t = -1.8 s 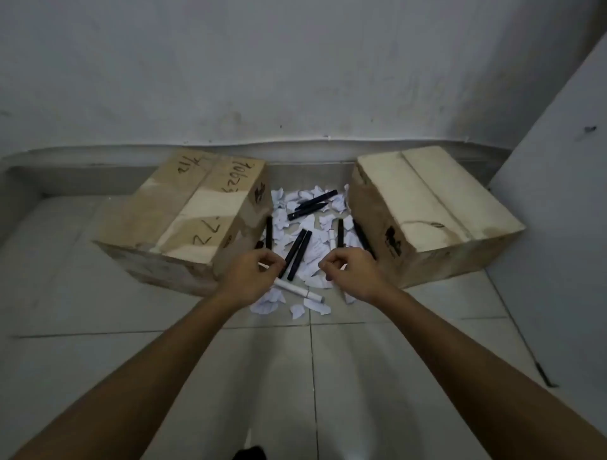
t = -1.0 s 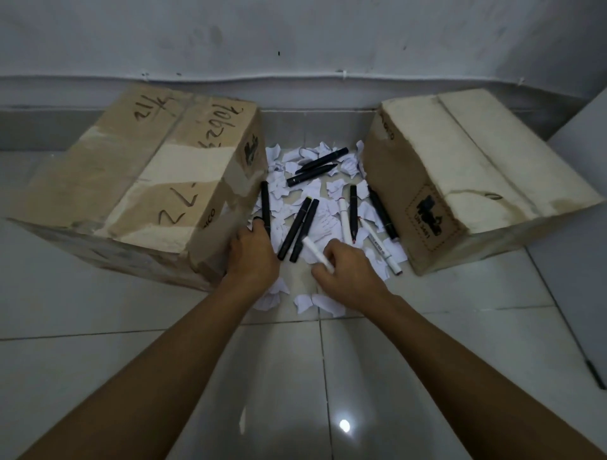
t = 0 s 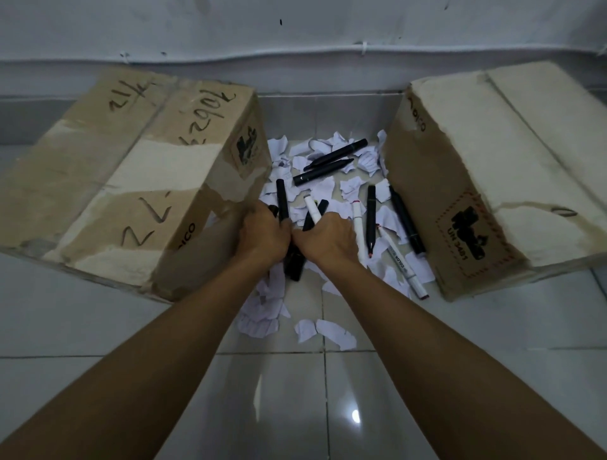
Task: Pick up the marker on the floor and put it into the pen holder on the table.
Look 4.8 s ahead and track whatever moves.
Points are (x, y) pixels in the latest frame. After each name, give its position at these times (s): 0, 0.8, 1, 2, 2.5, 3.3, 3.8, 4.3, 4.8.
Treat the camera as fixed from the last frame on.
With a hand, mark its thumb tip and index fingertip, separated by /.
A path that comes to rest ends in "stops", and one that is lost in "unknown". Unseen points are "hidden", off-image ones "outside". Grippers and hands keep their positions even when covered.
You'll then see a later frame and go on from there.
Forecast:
bunch of black and white markers with green tip: (312, 228) (397, 255) (411, 266) (506, 185) hidden hidden hidden hidden hidden
bunch of black and white markers with pink tip: (282, 211) (353, 229) (371, 228) (408, 95) hidden hidden hidden hidden hidden
left hand: (287, 217)/(267, 212) (363, 229)/(342, 227) (374, 237)/(350, 242) (453, 90)/(426, 149) unknown
right hand: (290, 223)/(311, 233) (383, 237)/(380, 250) (394, 248)/(392, 266) (468, 134)/(478, 172) unknown

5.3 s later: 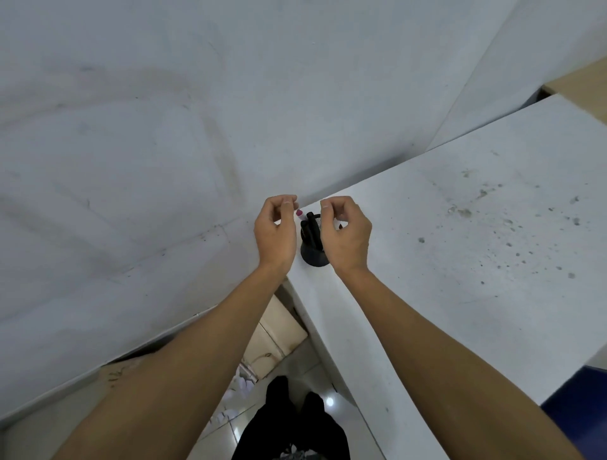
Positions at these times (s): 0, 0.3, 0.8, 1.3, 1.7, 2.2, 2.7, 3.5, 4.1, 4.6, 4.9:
bunch of black markers: (206, 339) (206, 339) (206, 339) (206, 339) (206, 339) (206, 339) (206, 339) (210, 337) (210, 351) (213, 365) (218, 366)
left hand: (286, 205)/(295, 201) (249, 244)/(259, 239) (129, 352)/(142, 346) (87, 440)/(101, 436) (165, 413)/(173, 410) (216, 378)/(219, 377) (217, 371)/(221, 370) (211, 344)/(206, 337) (210, 356)/(208, 354) (217, 365)/(218, 364) (220, 362)/(226, 364)
right hand: (327, 204)/(323, 208) (287, 234)/(283, 239) (178, 334)/(174, 342) (142, 421)/(138, 431) (206, 386)/(203, 394) (237, 374)/(239, 376) (236, 367)/(239, 362) (234, 352)/(237, 343) (234, 358)/(238, 354) (227, 364)/(232, 368) (224, 364)/(225, 367)

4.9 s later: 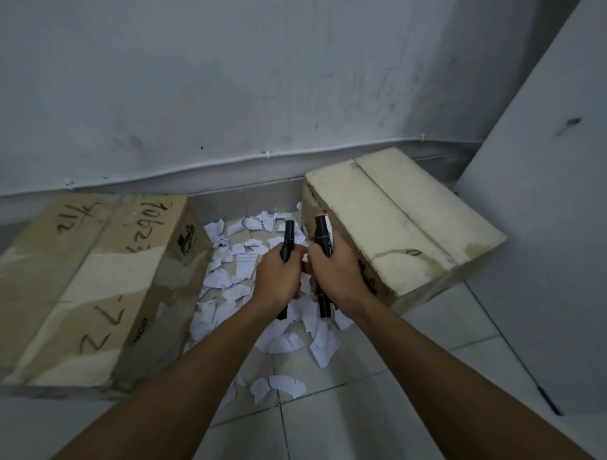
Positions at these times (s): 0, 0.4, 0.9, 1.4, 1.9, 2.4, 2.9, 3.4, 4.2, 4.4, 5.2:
bunch of black markers: (286, 256) (323, 160) hidden hidden hidden hidden hidden hidden hidden hidden hidden
bunch of black and white markers with red tip: (323, 258) (390, 167) hidden hidden hidden hidden hidden hidden hidden hidden hidden
left hand: (295, 244)/(305, 255) (343, 127)/(348, 120) unknown
right hand: (309, 244)/(310, 249) (371, 126)/(374, 157) unknown

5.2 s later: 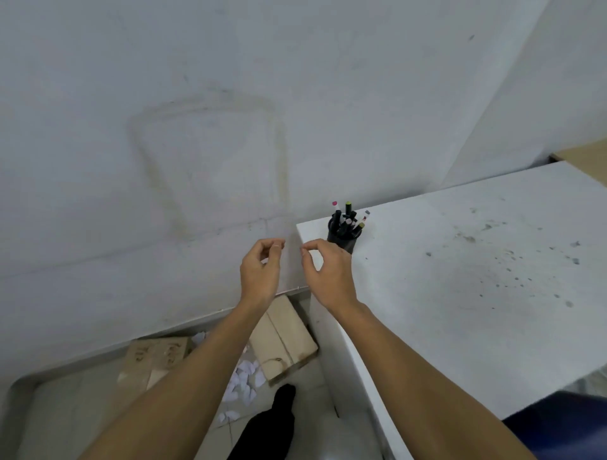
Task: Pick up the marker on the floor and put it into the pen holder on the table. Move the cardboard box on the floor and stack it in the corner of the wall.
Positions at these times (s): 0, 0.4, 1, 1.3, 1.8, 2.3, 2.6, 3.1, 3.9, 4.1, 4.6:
cardboard box with handwritten numbers: (152, 368) (152, 368) (152, 368) (152, 368) (152, 368) (155, 388) (150, 392) (97, 429) (77, 459) (69, 458) (48, 447)
left hand: (275, 242)/(283, 241) (181, 309)/(192, 305) outside/(8, 417) (50, 433)/(63, 427) (131, 410)/(132, 408) (139, 398)/(118, 396) (134, 404)/(117, 402) (63, 452)/(48, 457) outside outside outside
right hand: (306, 252)/(302, 251) (220, 302)/(215, 304) (38, 391)/(35, 385) (85, 398)/(82, 395) (153, 398)/(162, 377) (160, 388)/(172, 367) (159, 392)/(171, 370) (106, 424)/(114, 396) (98, 458)/(101, 427) (92, 454)/(94, 424) (64, 445)/(69, 415)

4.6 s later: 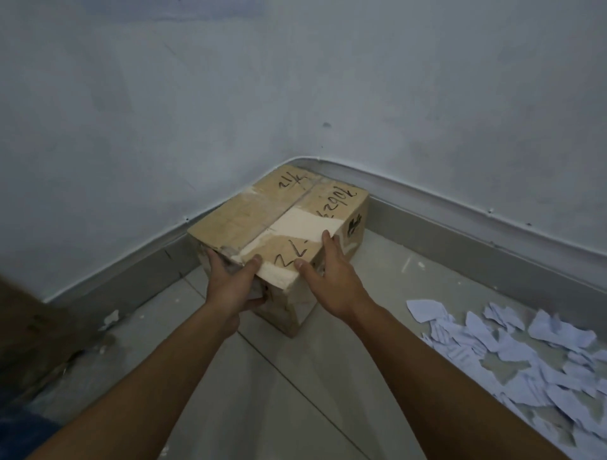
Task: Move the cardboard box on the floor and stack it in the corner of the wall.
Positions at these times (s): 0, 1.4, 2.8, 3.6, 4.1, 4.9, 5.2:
cardboard box with handwritten numbers: (285, 237) (241, 373) stops
cardboard box with plain pale top: outside outside outside outside outside (386, 203) (321, 202)
left hand: (258, 255)/(208, 243) (369, 335)/(382, 343) outside outside outside (355, 175)/(323, 139) (223, 119)/(202, 88)
right hand: (297, 259)/(327, 228) (441, 340)/(430, 343) unknown

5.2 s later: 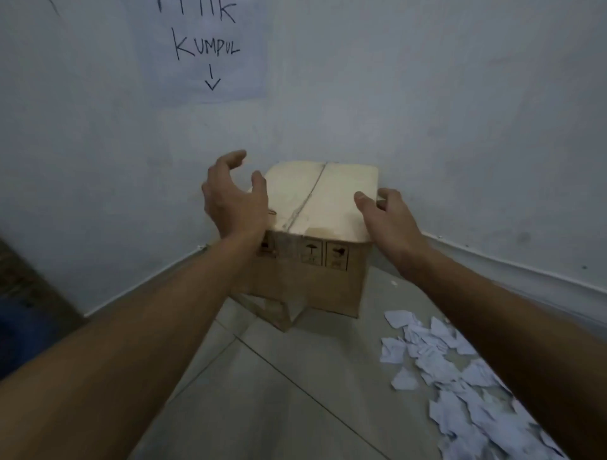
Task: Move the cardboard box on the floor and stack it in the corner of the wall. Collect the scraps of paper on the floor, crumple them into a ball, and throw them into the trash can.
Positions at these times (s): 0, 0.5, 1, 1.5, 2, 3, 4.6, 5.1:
cardboard box with plain pale top: (311, 232) (275, 227) (266, 213) (271, 207) (266, 203) stops
bunch of white paper scraps: (436, 360) (436, 360) (436, 360) (436, 360) (436, 360) (433, 371) (434, 394) (433, 405)
left hand: (255, 174)/(242, 155) (243, 211)/(205, 195) (257, 204)/(220, 198) (266, 197)/(225, 198) (293, 278)/(298, 276) (421, 396)/(411, 372) (444, 369)/(417, 368) (439, 357)/(432, 338)
right hand: (361, 191)/(377, 190) (316, 241)/(318, 208) (307, 250)/(303, 196) (315, 240)/(308, 189) (353, 286)/(345, 265) (426, 420)/(433, 383) (422, 398)/(429, 357) (418, 399)/(424, 379)

